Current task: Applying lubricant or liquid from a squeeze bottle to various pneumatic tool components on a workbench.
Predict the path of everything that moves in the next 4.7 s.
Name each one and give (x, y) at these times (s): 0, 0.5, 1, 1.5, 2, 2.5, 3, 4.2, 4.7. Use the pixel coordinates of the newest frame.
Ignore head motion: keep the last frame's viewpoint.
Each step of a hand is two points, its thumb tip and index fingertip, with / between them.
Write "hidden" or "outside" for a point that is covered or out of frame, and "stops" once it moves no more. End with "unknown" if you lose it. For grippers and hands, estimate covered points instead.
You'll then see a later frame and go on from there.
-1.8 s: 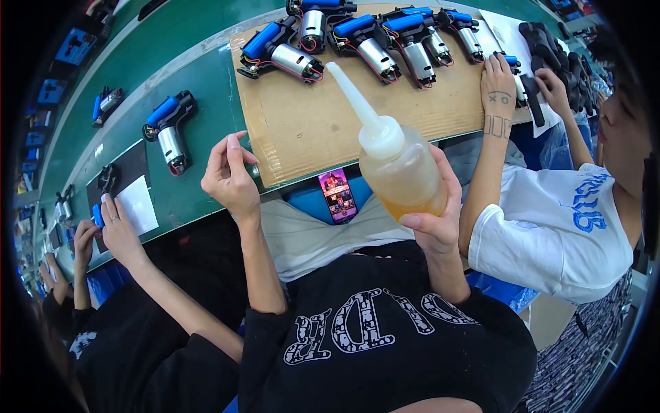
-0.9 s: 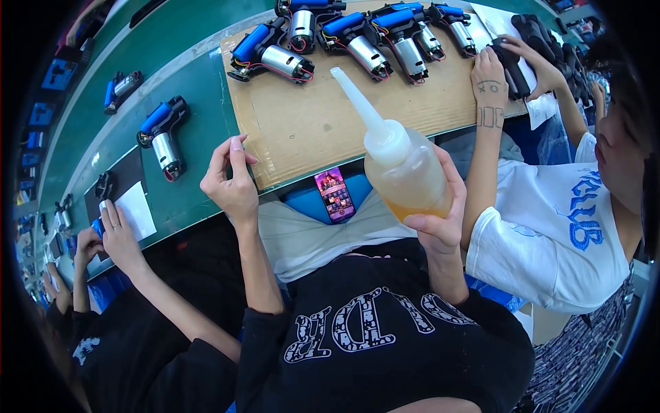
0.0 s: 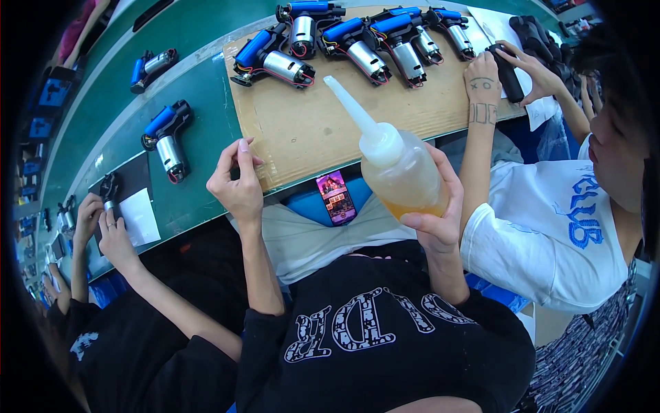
squeeze bottle of amber oil: (400, 173) (421, 174) (449, 176) (441, 169) (442, 185) (434, 183) (438, 185) (428, 177) (432, 174)
motor assembly with blue battery: (152, 68) (183, 43) (201, 31) (242, 119) (266, 132) (255, 130) stops
left hand: (242, 142)/(248, 139) (180, 63)/(175, 37) (187, 41)/(200, 22) (243, 139)/(265, 109) (258, 158)/(254, 119) (245, 152)/(217, 139) (328, 225)/(334, 213) (334, 208)/(305, 171) (329, 200)/(313, 184)
right hand: (399, 221)/(409, 142) (414, 222)/(427, 142) (447, 223)/(455, 146) (442, 217)/(448, 137) (439, 236)/(448, 151) (431, 233)/(443, 150) (435, 232)/(448, 152) (424, 224)/(438, 147) (427, 221)/(440, 145)

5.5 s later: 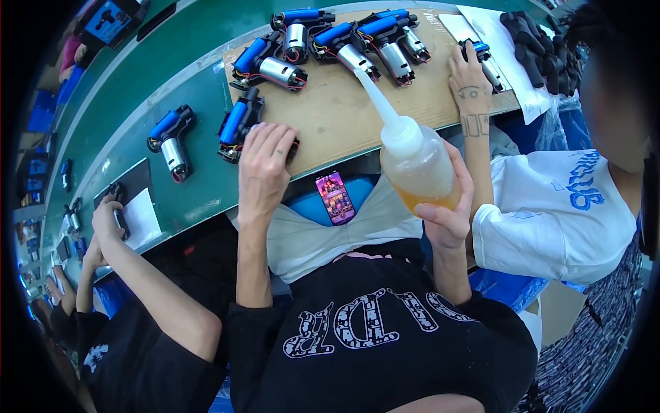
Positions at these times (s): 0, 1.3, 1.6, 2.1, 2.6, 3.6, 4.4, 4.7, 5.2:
squeeze bottle of amber oil: (418, 165) (364, 168) (321, 170) (321, 170) (309, 167) (294, 150) (345, 137) (373, 147) (384, 211)
motor assembly with blue battery: (247, 128) (272, 130) (269, 126) (270, 125) (268, 124) (265, 120) (273, 130) (271, 126) (274, 112)
left hand: (279, 150)/(296, 128) (257, 157)/(239, 142) (256, 157)/(237, 142) (260, 157)/(241, 142) (259, 156)/(238, 135) (258, 156)/(242, 130) (262, 160)/(239, 130) (281, 164)/(300, 130) (293, 131)/(313, 110)
right hand: (414, 211)/(428, 136) (364, 198)/(376, 139) (332, 187)/(324, 147) (329, 185)/(323, 149) (323, 182)/(310, 146) (314, 160)/(294, 129) (345, 163)/(354, 118) (374, 177)/(382, 121) (389, 245)/(395, 173)

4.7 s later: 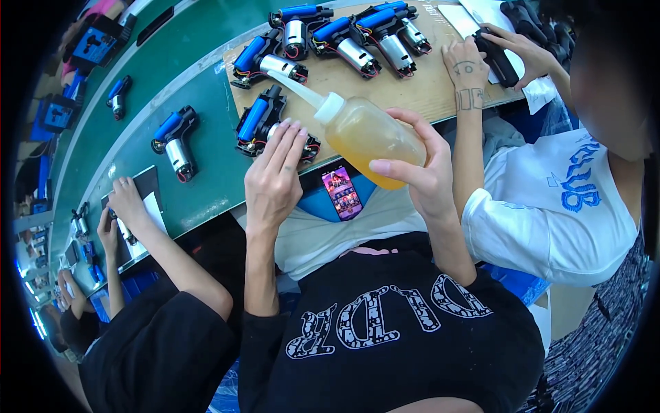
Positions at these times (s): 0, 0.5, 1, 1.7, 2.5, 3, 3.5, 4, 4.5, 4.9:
squeeze bottle of amber oil: (371, 139) (384, 203) (436, 180) (392, 167) (420, 177) (406, 169) (382, 160) (371, 153) (327, 153) (320, 150)
motor assembly with blue battery: (270, 125) (271, 110) (421, 9) (430, 12) stops
motor assembly with blue battery: (119, 95) (119, 95) (119, 95) (156, 55) (226, 131) (261, 122) (262, 122) (271, 123) stops
left hand: (282, 162)/(298, 127) (291, 127)/(309, 106) (421, 18)/(428, 21) (162, 69)/(146, 74) (231, 156)/(209, 148) (284, 172)/(269, 158) (253, 149)/(230, 147) (259, 153)/(238, 147) (299, 160)/(281, 143) (230, 134)/(232, 105)
right hand: (374, 169)/(380, 113) (391, 238)/(393, 163) (432, 222)/(446, 152) (401, 206)/(402, 138) (430, 220)/(432, 142) (413, 210)/(415, 132) (385, 198)/(393, 127) (375, 188)/(379, 127) (339, 169)/(326, 130) (334, 163)/(314, 125)

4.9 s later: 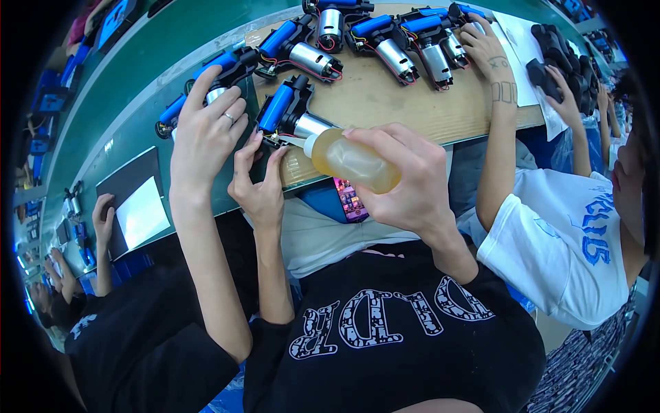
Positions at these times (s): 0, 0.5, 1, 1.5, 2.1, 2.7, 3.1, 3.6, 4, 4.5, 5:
squeeze bottle of amber oil: (353, 161) (360, 163) (357, 154) (340, 152) (366, 146) (389, 155) (395, 153) (396, 157) (398, 160) (402, 161) (440, 179)
left hand: (245, 124)/(250, 94) (278, 150)/(259, 143) (279, 149)/(257, 123) (279, 149)/(260, 123) (279, 149)/(259, 124) (272, 144)/(250, 123) (272, 145)/(252, 124) (270, 151)/(248, 128) (271, 149)/(249, 129) (273, 148)/(249, 124) (302, 147)/(321, 127)
right hand: (364, 175)/(351, 133) (367, 180)/(362, 141) (363, 168)/(353, 127) (352, 164)/(338, 123) (366, 166)/(373, 122) (378, 175)/(394, 126) (383, 175)/(403, 129) unknown

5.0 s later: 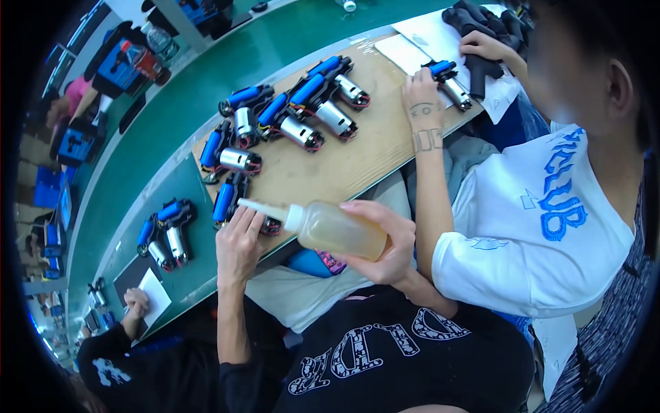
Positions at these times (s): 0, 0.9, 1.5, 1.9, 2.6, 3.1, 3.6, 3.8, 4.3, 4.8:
squeeze bottle of amber oil: (338, 230) (399, 195) (213, 229) (203, 230) stops
motor assembly with blue battery: (237, 204) (374, 59) stops
flat unfolded product box: hidden (201, 5) (201, 5) (201, 5) (201, 5) (201, 5) (201, 5) (201, 5) (201, 5) outside
left hand: (257, 227)/(265, 208) (358, 77)/(359, 58) (237, 226)/(200, 225) (238, 220)/(196, 217) (302, 268)/(298, 260) (235, 303)/(233, 300) (172, 311)/(170, 311) (172, 318)/(170, 317) (167, 314)/(167, 315) (163, 309)/(166, 306)
right hand: (337, 252)/(347, 207) (373, 232)/(407, 180) (236, 89)/(237, 71) (224, 46)/(229, 44) (204, 79)/(207, 78) (157, 108)/(152, 104) (155, 85)/(159, 80) (153, 81)/(159, 81) (140, 98)/(147, 93) (234, 6)/(250, 1)

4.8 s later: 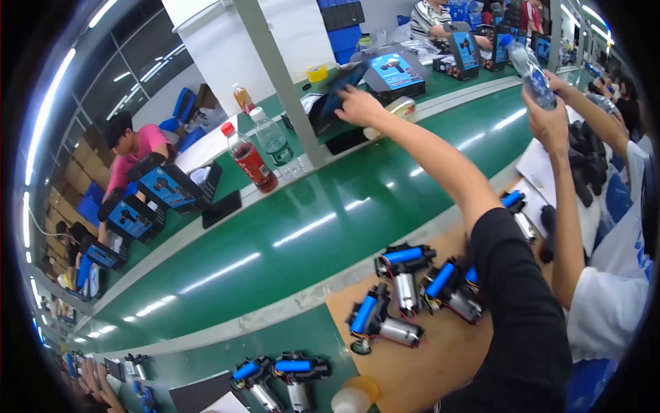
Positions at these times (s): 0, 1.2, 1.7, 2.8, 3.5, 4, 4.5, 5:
squeeze bottle of amber oil: (355, 396) (355, 396) (355, 396) (355, 396) (355, 396) (355, 396) (357, 407) (448, 373)
flat unfolded product box: (336, 96) (291, 114) hidden hidden hidden hidden hidden hidden
left hand: outside outside (415, 363)/(410, 356) outside outside (364, 411)/outside (377, 402)/(339, 395) (348, 409)/(322, 406)
right hand: (334, 115)/(350, 110) (341, 144)/(334, 130) unknown

